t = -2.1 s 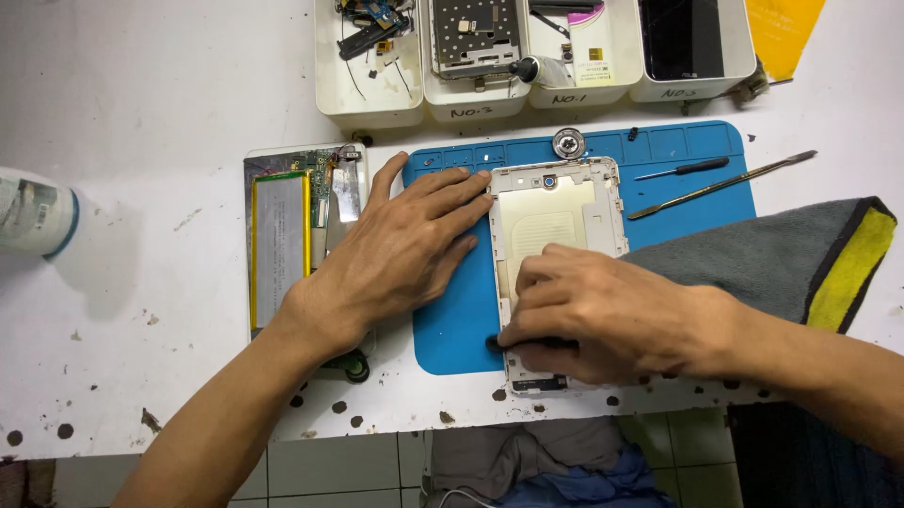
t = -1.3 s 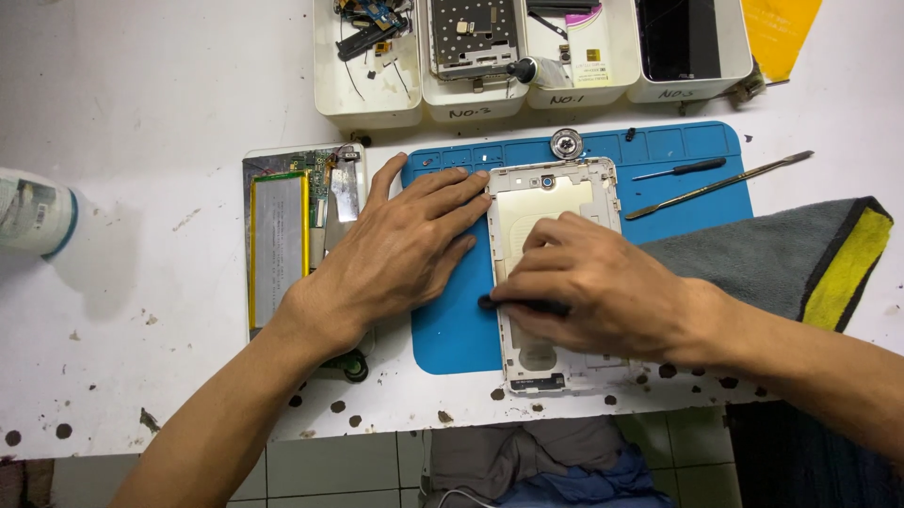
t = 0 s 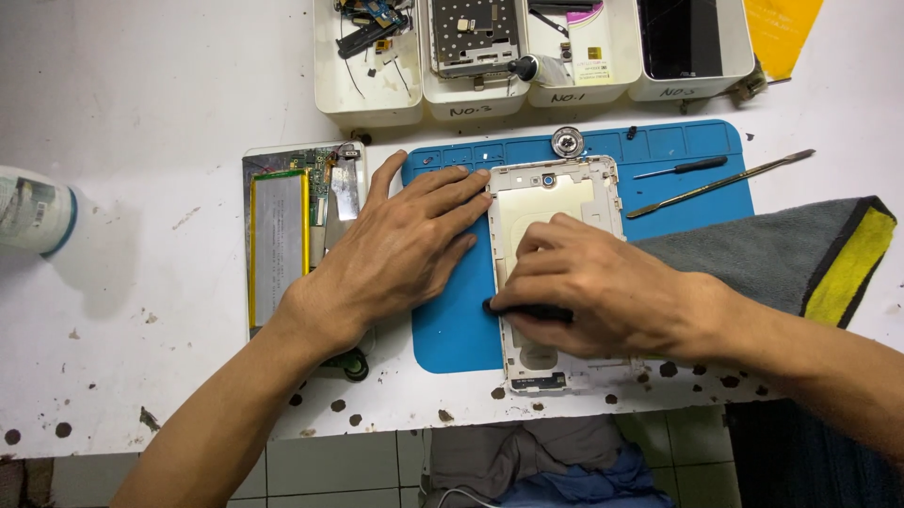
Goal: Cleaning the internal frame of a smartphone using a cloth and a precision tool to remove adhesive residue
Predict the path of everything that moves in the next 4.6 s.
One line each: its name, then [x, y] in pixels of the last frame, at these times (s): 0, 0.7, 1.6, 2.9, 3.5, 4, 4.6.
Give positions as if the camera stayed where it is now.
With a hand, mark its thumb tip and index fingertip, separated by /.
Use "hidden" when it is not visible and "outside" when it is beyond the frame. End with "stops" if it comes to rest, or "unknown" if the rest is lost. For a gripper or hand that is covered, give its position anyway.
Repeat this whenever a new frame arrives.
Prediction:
right hand: [506, 323]/[490, 308] [512, 357]/[496, 349] [503, 345]/[471, 352] [503, 311]/[484, 314] [500, 325]/[486, 322] [498, 316]/[487, 303] [497, 301]/[484, 280]

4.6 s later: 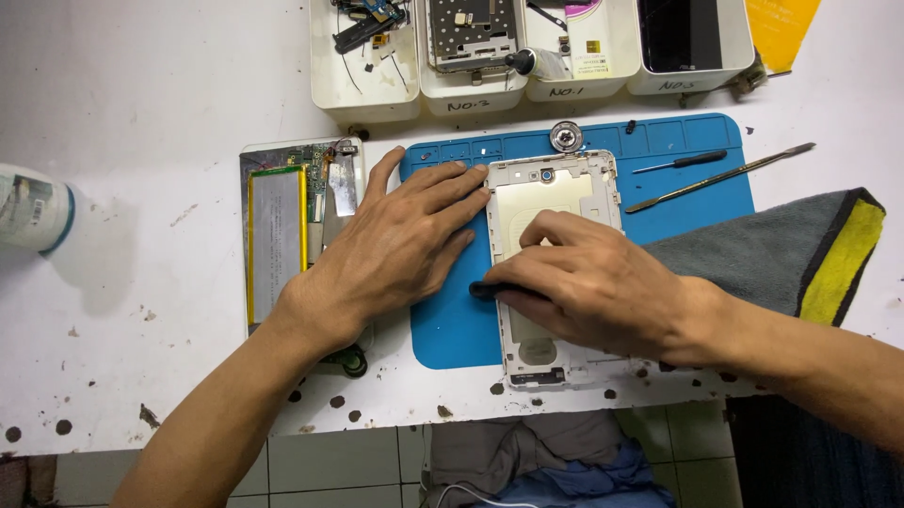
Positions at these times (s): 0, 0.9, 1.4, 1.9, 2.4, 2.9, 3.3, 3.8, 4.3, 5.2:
gray and yellow microfiber cloth: [751, 261] [744, 263] [747, 256] [748, 256] [746, 252] [755, 242] [756, 240] [763, 241] [765, 238] [765, 233]
left hand: [469, 235]/[491, 192] [470, 234]/[493, 190] [469, 233]/[491, 193] [469, 233]/[492, 192] [468, 234]/[490, 194] [498, 312]/[484, 187] [500, 313]/[485, 187] [498, 315]/[487, 190] [498, 311]/[486, 182] [497, 314]/[485, 152]
right hand: [495, 296]/[482, 275] [497, 369]/[488, 355] [495, 287]/[482, 263] [489, 268]/[481, 241] [488, 281]/[475, 254] [496, 278]/[478, 253] [495, 266]/[475, 259] [504, 268]/[471, 260] [499, 245]/[476, 237] [505, 213]/[476, 207]

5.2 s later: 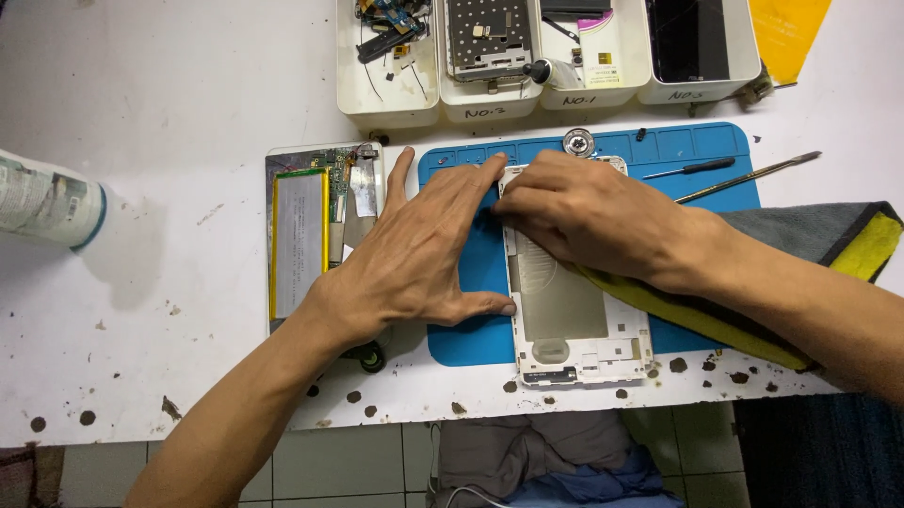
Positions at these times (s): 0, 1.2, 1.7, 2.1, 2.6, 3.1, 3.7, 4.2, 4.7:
gray and yellow microfiber cloth: [774, 236] [773, 234] [765, 237] [762, 243] [767, 244] [759, 249] [752, 263] [740, 267] [736, 266]
left hand: [511, 314]/[502, 157] [513, 315]/[502, 161] [514, 314]/[503, 161] [514, 315]/[503, 160] [513, 317]/[508, 196] [462, 263]/[505, 200] [461, 238]/[506, 198] stops
right hand: [520, 216]/[492, 210] [508, 209]/[494, 195] [507, 238]/[492, 227] [518, 277]/[493, 268] [511, 273]/[492, 261] [510, 285]/[497, 274] [518, 324]/[497, 307] [520, 332]/[500, 317] [523, 338]/[499, 323]

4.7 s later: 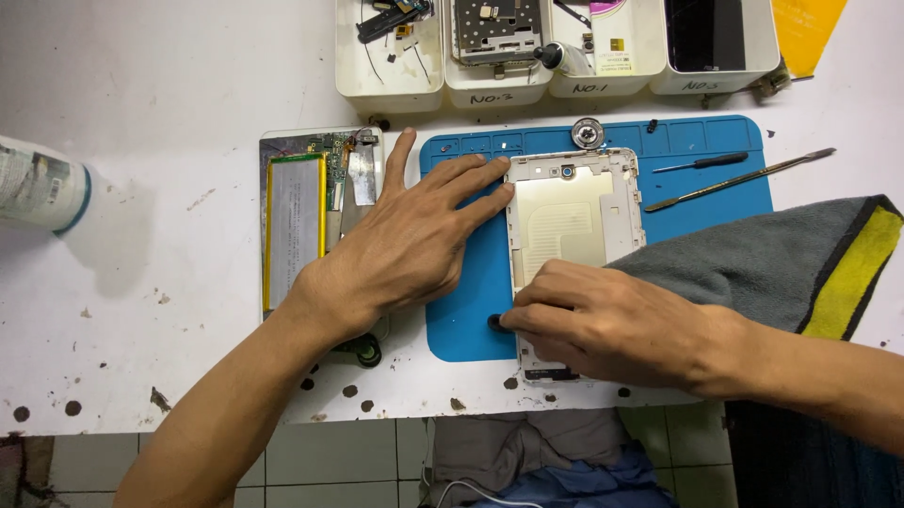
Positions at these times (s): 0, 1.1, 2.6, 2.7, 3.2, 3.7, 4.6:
gray and yellow microfiber cloth: [749, 265] [768, 261] [783, 246] [783, 244] [793, 242] [792, 231] [768, 232]
left hand: [458, 234]/[509, 188] [450, 233]/[509, 187] [511, 250]/[514, 184] stops
right hand: [524, 335]/[500, 319] [532, 332]/[504, 324] [535, 358]/[517, 350] [535, 355]/[517, 348] [532, 341]/[510, 332] [529, 316]/[510, 308] [530, 309]/[507, 288]

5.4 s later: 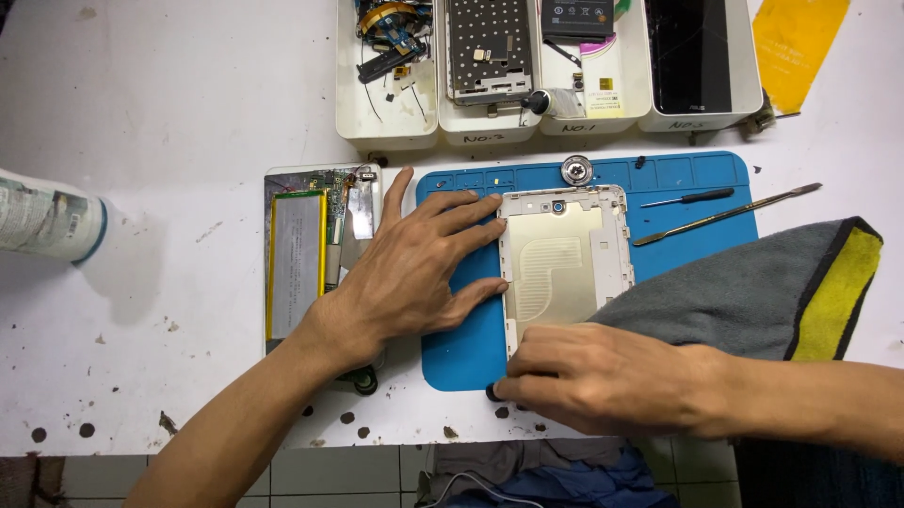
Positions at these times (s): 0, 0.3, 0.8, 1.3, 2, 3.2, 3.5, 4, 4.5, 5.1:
right hand: [515, 391]/[497, 385] [523, 346]/[494, 341] [517, 366]/[495, 356] [532, 353]/[514, 339] [516, 356]/[508, 343] [516, 338]/[498, 325] [520, 366]/[505, 358] [528, 364]/[507, 358] [554, 368]/[525, 373] [537, 379]/[522, 359]

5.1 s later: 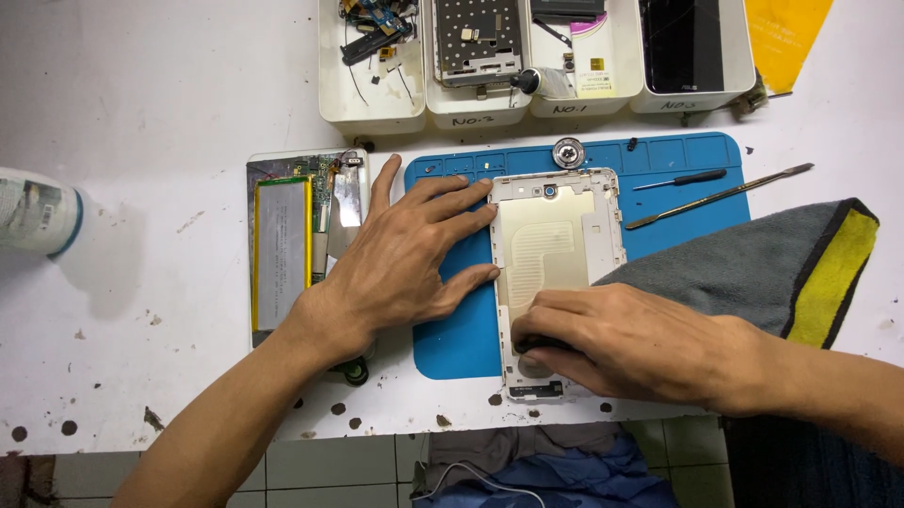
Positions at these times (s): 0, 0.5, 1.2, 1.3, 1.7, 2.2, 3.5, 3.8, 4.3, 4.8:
gray and yellow microfiber cloth: [733, 275] [728, 282] [720, 282] [719, 282] [726, 280] [723, 282] [711, 287] [712, 287] [717, 280] [718, 276]
right hand: [530, 365]/[515, 345] [527, 373]/[500, 356] [526, 365]/[508, 377] [525, 358]/[505, 372] [525, 371]/[498, 356] [529, 357]/[500, 343] [510, 383]/[488, 374] [506, 384]/[489, 379] [512, 358]/[489, 339] [504, 333]/[489, 315]

